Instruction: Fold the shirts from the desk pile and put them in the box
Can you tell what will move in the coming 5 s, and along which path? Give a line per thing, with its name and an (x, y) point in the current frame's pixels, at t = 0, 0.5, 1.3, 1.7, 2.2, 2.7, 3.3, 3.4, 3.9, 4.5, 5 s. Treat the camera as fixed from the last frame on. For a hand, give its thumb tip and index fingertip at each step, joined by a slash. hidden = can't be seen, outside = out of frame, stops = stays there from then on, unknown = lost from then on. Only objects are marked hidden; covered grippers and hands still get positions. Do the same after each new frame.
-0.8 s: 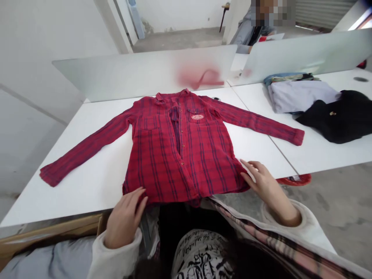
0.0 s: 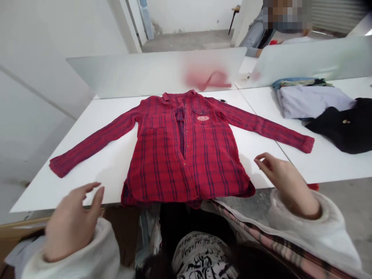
red plaid shirt: (186, 147) (183, 147) (181, 141) (180, 141) (177, 139) (174, 139) (174, 140) (174, 139) (178, 138) stops
left hand: (106, 188)/(102, 185) (188, 145)/(186, 147) (197, 159)/(198, 146) (192, 154)/(188, 141) (193, 154)/(189, 144) (186, 161)/(184, 161) (192, 165)/(191, 162) (193, 166)/(193, 162) (192, 162)/(194, 159) (189, 155)/(188, 156) (186, 157)/(186, 157)
right hand: (253, 160)/(255, 162) (181, 97)/(181, 99) (187, 99)/(186, 95) (176, 104)/(176, 101) (171, 97)/(174, 100) (174, 89)/(174, 93) (167, 99)/(170, 102) (169, 94)/(171, 97) (175, 93)/(176, 93) (187, 95)/(187, 94) (182, 96)/(182, 96)

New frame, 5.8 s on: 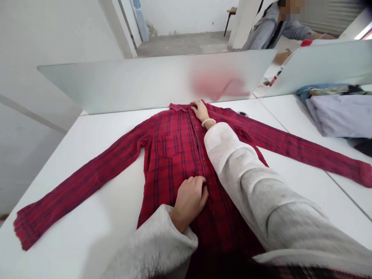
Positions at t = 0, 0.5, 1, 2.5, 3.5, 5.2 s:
red plaid shirt: (193, 167) (194, 165) (198, 161) (206, 181) (219, 198) (216, 183)
left hand: (204, 187)/(205, 184) (210, 187)/(212, 185) (214, 187)/(216, 189) unknown
right hand: (192, 107)/(190, 104) (187, 109)/(186, 111) (188, 104)/(189, 108) (310, 266)/(300, 227) (307, 244)/(295, 219) (219, 249)/(209, 226)

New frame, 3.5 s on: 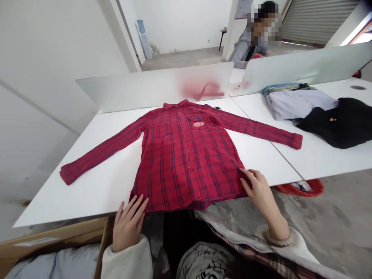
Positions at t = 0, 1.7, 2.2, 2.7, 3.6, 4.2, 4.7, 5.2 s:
red plaid shirt: (187, 153) (190, 151) (190, 151) (195, 149) (192, 151) (190, 151) (190, 150) (188, 148)
left hand: (142, 211)/(148, 198) (75, 167)/(73, 173) (63, 133)/(64, 133) (182, 149)/(184, 142) (153, 130)/(152, 126) (152, 126)/(153, 124) (139, 137)/(142, 136) (135, 114)/(142, 113)
right hand: (242, 179)/(239, 168) (188, 188)/(183, 176) (188, 186)/(183, 175) (198, 175)/(201, 157) (193, 170)/(191, 155) (196, 175)/(193, 163) (190, 189)/(184, 177) (193, 182)/(188, 170)

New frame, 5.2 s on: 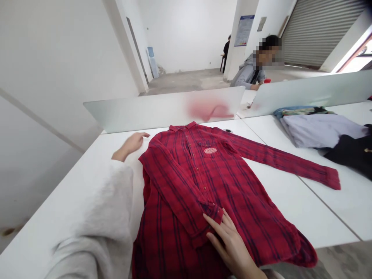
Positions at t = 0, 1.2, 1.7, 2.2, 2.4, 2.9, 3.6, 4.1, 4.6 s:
red plaid shirt: (201, 182) (206, 183) (208, 185) (204, 185) (204, 185) (204, 185) (200, 180) (194, 181) (191, 183)
left hand: (142, 138)/(149, 135) (120, 196)/(126, 184) outside (143, 246)/(143, 229) (144, 239)/(143, 220) (139, 256)/(146, 235) (155, 228)/(148, 209) (169, 236)/(162, 215) (165, 238)/(159, 218)
right hand: (209, 233)/(203, 214) (213, 226)/(209, 209) (211, 232)/(202, 217) (238, 257)/(217, 238) (189, 215)/(172, 207) (159, 183)/(154, 174) (153, 178)/(151, 167) (152, 174)/(153, 162) (172, 181)/(164, 173)

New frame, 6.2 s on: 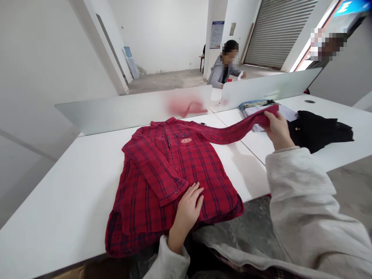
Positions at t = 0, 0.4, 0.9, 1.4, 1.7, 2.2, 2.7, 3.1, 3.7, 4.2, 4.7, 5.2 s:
left hand: (199, 195)/(202, 188) (170, 190)/(173, 183) (159, 232)/(158, 215) (162, 231)/(166, 221) (166, 228)/(175, 215) (156, 246)/(165, 231) (131, 239)/(130, 220) (131, 240)/(130, 221) (123, 232)/(126, 217) (176, 120)/(173, 123) (191, 128)/(186, 130) (191, 121)/(188, 126)
right hand: (266, 113)/(266, 111) (191, 117)/(193, 115) (148, 214)/(146, 205) (158, 142)/(156, 138) (158, 144)/(159, 139) (160, 145)/(160, 141) (160, 147)/(159, 141) (169, 140)/(168, 135) (204, 139)/(202, 135) (202, 140)/(202, 138) (204, 139)/(203, 140) (206, 137)/(205, 138)

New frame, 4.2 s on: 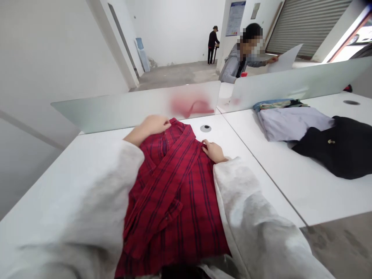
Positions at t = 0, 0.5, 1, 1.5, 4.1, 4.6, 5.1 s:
red plaid shirt: (174, 182) (174, 177) (176, 175) (178, 176) (172, 182) (166, 186) (167, 190)
left hand: (171, 125)/(168, 128) (192, 131)/(187, 133) (192, 124)/(190, 128) (184, 132)/(185, 129) (96, 278)/outside (120, 263)/(125, 262) unknown
right hand: (203, 147)/(203, 144) (205, 145)/(204, 147) (208, 143)/(208, 144) (210, 144)/(209, 143) (235, 182)/(232, 176) (252, 248)/(257, 255) (256, 238)/(256, 231)

